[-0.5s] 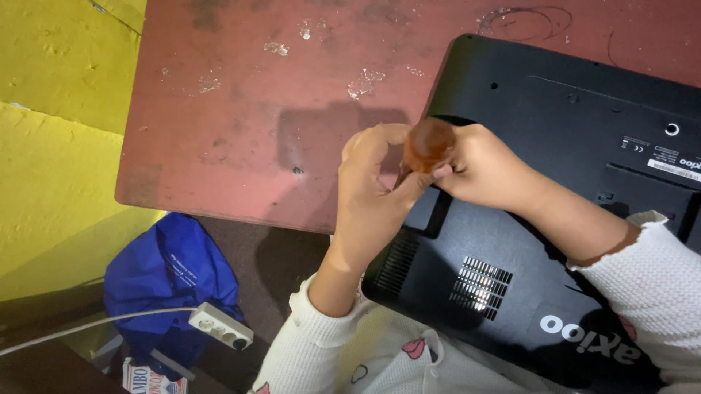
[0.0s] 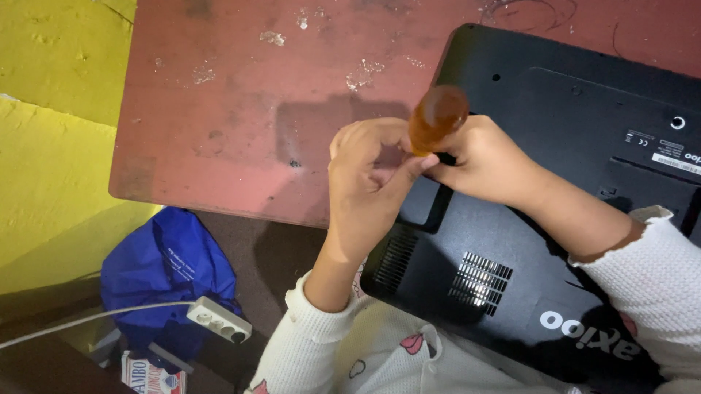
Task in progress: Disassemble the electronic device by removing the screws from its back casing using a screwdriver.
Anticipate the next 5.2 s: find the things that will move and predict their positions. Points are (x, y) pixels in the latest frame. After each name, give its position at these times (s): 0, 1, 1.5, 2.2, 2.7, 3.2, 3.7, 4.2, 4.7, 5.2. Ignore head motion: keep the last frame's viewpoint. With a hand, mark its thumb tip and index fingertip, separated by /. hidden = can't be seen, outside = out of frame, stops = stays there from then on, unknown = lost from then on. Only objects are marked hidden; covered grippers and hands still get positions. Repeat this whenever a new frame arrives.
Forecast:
orange-handled screwdriver: (424, 148) (430, 127) (428, 136) (458, 59) (471, 65) (480, 65) (473, 67) (463, 94) (473, 116) (469, 114)
small dark screw: hidden hidden hidden (410, 162) hidden hidden hidden hidden (289, 178) (292, 177)
left hand: (433, 153)/(416, 145) (421, 147)/(420, 139) (415, 152)/(421, 145) (390, 163)/(399, 148) (408, 165)/(404, 160) (362, 159)/(366, 152) (267, 167)/(258, 164) (272, 184)/(266, 166) (269, 186)/(253, 159) (268, 187)/(252, 159)
right hand: (416, 161)/(417, 159) (417, 164)/(416, 156) (427, 161)/(426, 156) (438, 122)/(439, 130) (433, 118)/(444, 125) (440, 116)/(444, 122) (431, 121)/(435, 123) (437, 129)/(441, 127) (452, 133)/(456, 129) (448, 132)/(452, 132)

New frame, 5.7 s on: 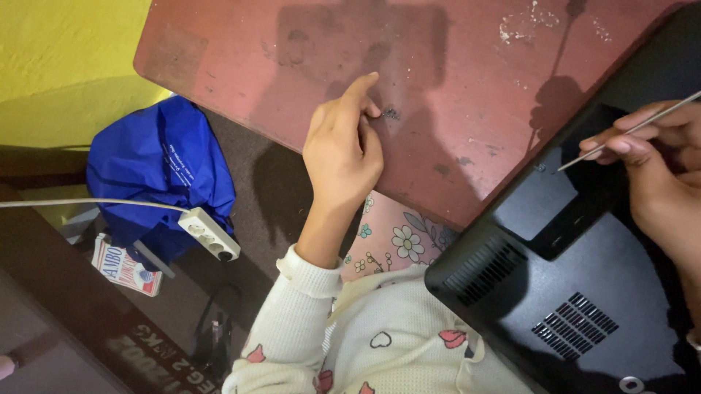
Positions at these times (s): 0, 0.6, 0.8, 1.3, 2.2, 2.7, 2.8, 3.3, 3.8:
black Axioo all-in-one computer: (670, 265) (670, 265) (670, 265) outside outside outside outside outside outside
orange-handled screwdriver: (685, 102) outside outside outside outside outside outside outside (604, 227)
left hand: (357, 129)/(372, 81) (358, 127)/(373, 84) (358, 121)/(371, 82) (571, 303)/(597, 253) (613, 325)/(619, 280) (563, 383)/(619, 334) outside outside (382, 223)/(397, 221)
right hand: (621, 124)/(630, 121) (634, 122)/(637, 124) (643, 116)/(652, 126) outside outside outside outside outside (512, 218)/(497, 240)

